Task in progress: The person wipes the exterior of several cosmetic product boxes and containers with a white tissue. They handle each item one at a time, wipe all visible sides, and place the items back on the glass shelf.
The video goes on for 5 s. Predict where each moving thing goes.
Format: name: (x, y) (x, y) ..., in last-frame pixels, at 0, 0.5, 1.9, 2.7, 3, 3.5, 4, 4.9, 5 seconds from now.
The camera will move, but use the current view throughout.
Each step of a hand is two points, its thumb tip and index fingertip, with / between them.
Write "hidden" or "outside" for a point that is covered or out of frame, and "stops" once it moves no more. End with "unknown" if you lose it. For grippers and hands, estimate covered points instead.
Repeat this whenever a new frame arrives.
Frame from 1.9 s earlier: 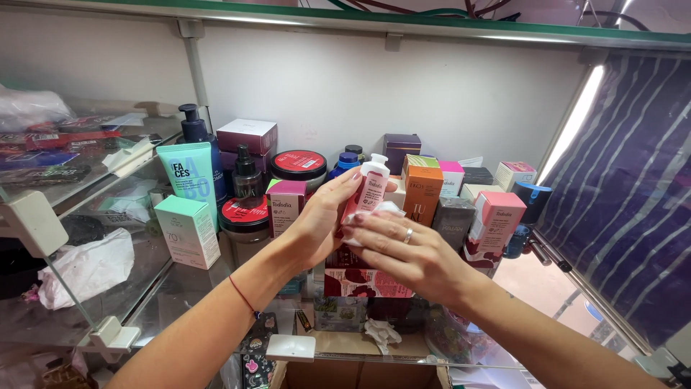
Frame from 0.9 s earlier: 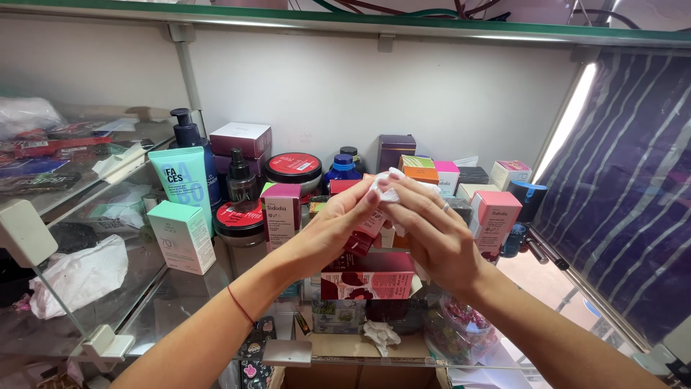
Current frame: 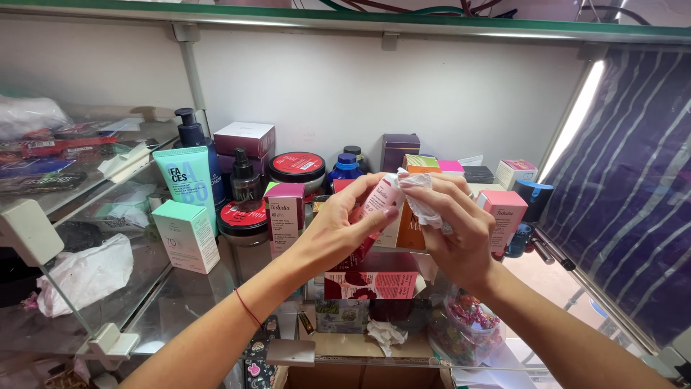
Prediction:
pink and white hand cream tube: (377, 206) (376, 198) (358, 187) (399, 219) (465, 167) (465, 177) (442, 186) (411, 206) (408, 206)
pink box with dark red cherry pattern: (370, 281) (370, 281) (370, 281) (370, 281) (370, 281) (374, 236) (377, 235) (384, 231) (385, 231)
crumpled white tissue: (421, 199) (423, 198) (368, 228) (440, 202) (492, 186) (501, 187) (509, 180) (446, 204) (447, 202)
left hand: (403, 215)/(401, 174) (389, 203)/(392, 184) (342, 165)/(391, 170) (387, 204)/(423, 220) (411, 269)/(415, 235) (389, 245)/(406, 204) (391, 243)/(388, 194) (403, 231)/(411, 177) (398, 230)/(407, 170)
right hand: (422, 206)/(402, 193) (425, 206)/(408, 190) (369, 255)/(346, 252) (426, 202)/(414, 183) (518, 149)/(492, 143) (518, 160)/(497, 150) (472, 171)/(485, 162) (410, 197)/(417, 187) (408, 198)/(416, 189)

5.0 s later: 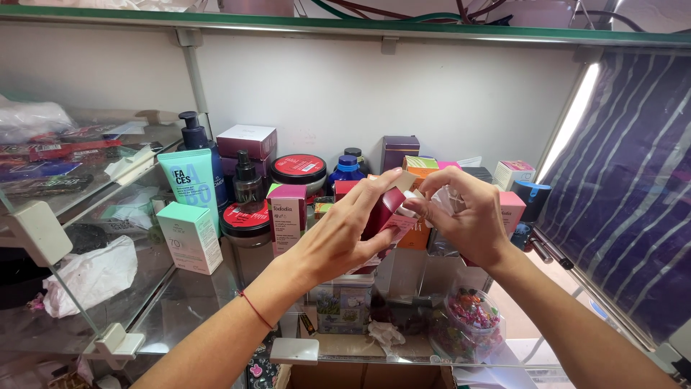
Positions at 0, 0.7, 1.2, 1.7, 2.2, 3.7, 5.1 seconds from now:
pink box with dark red cherry pattern: (384, 227) (381, 232) (381, 233) (381, 232) (387, 234) (354, 194) (340, 191)
crumpled white tissue: (445, 201) (432, 217) (435, 214) (436, 209) (433, 180) (352, 240) (375, 235)
left hand: (397, 228)/(406, 170) (400, 226)/(396, 204) (390, 230)/(380, 199) (394, 229)/(379, 179) (401, 243)/(385, 178) (334, 155)/(374, 179) (320, 156)/(357, 169)
right hand: (407, 197)/(415, 188) (409, 197)/(407, 208) (405, 202)/(403, 198) (401, 214)/(397, 195) (437, 188)/(424, 154) (363, 267)/(349, 260) (391, 262)/(380, 256)

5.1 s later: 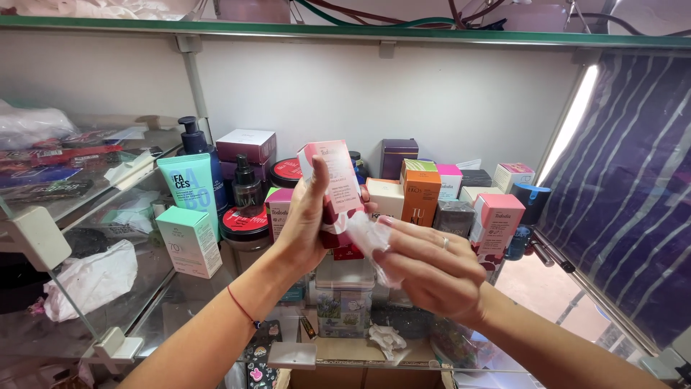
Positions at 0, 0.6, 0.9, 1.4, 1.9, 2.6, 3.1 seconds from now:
pink box with dark red cherry pattern: (335, 199) (371, 218) (369, 230) (358, 192) (351, 181) (297, 146) (295, 151)
crumpled white tissue: (373, 242) (370, 213) (381, 201) (369, 286) (422, 257) hidden hidden
left hand: (316, 162)/(354, 175) (366, 187)/(375, 173) (373, 192)/(380, 168) (335, 163)/(336, 145) (325, 162)/(320, 136) (414, 273)/(414, 256) (414, 269)/(412, 259)
right hand: (389, 269)/(378, 262) (378, 237)/(364, 212) (387, 236)/(374, 215) (375, 286)/(383, 280) (380, 214)/(379, 172) (330, 159)/(322, 136) (323, 165)/(319, 141)

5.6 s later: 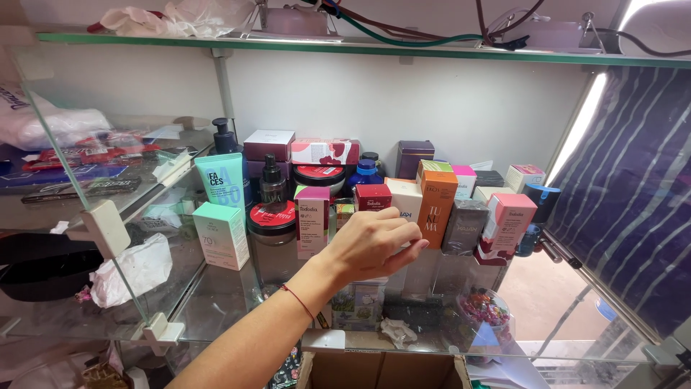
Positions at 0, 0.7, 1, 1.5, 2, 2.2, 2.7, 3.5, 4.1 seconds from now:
crumpled white tissue: hidden (430, 205) (421, 183) (387, 199) (393, 204) (377, 218) (399, 199) (392, 219) (405, 203)
orange Castanha box: hidden (394, 221) (393, 217) (383, 209) (385, 204) (388, 195) (379, 202) (380, 215) (383, 206)
left hand: (419, 241)/(411, 244) (402, 198)/(413, 184) (385, 183)/(400, 178) (369, 175)/(390, 165) (376, 175)/(400, 165) (370, 171)/(399, 166) (372, 171)/(394, 166) (383, 167)/(412, 178) (377, 175)/(401, 181)
right hand: outside/(396, 378) (411, 173)/(406, 147) (427, 197)/(431, 172) (397, 212)/(377, 194) (406, 216)/(382, 203) (393, 230)/(368, 220) (416, 208)/(391, 194) (409, 226)/(380, 215) (419, 205)/(398, 194)

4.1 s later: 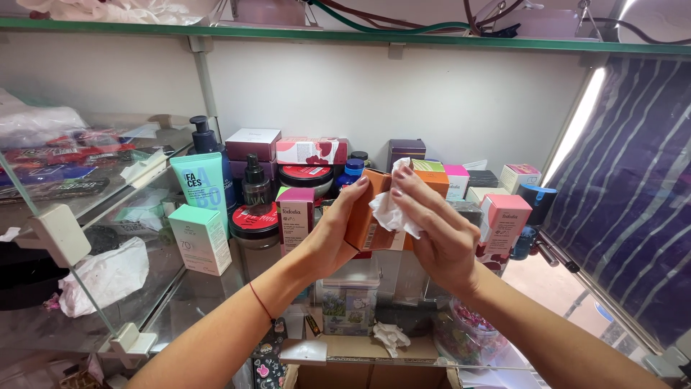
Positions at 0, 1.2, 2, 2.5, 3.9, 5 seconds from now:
crumpled white tissue: (394, 207) (397, 247) (436, 190) (435, 187) stops
orange Castanha box: (370, 211) (349, 181) (372, 192) (274, 110) (255, 124) (255, 124)
left hand: (365, 177)/(392, 183) (324, 153)/(360, 156) (379, 196)/(379, 148) (279, 138)/(287, 90) outside unknown
right hand: (409, 209)/(386, 198) (398, 252)/(387, 240) (441, 185)/(434, 172) (442, 185)/(426, 174) (443, 187)/(430, 173) (440, 183)/(425, 168)

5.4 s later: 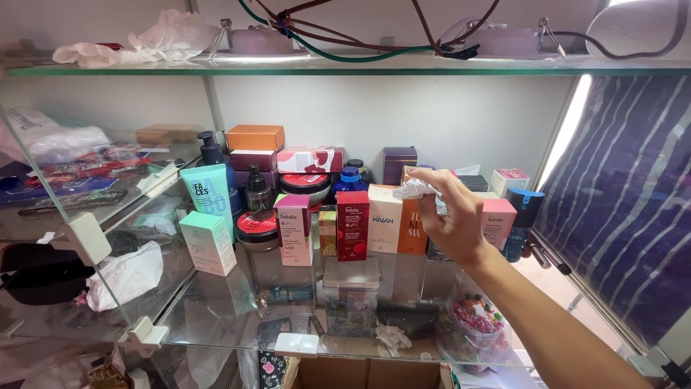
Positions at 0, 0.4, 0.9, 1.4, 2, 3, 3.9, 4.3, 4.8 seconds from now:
crumpled white tissue: (418, 190) (425, 178) (380, 207) (403, 188) (397, 182) (392, 192) (420, 193) (374, 221) (393, 216)
round blue jar: hidden (388, 214) (374, 212) (396, 224) (398, 217) (384, 229) (370, 213) (362, 223) (360, 205)
left hand: outside (388, 242)/(387, 181) (386, 231)/(371, 175) (394, 251)/(389, 200) (391, 237)/(398, 211) (398, 251)/(394, 197) (392, 240)/(372, 178) (385, 244)/(351, 162) (383, 229)/(336, 156)
right hand: (426, 190)/(410, 176) (438, 179)/(423, 164) (395, 223)/(372, 190) (399, 196)/(391, 197) (398, 203)/(389, 198) (403, 191)/(375, 200) (399, 188)/(401, 195) (378, 219)/(360, 205) (396, 213)/(379, 202)

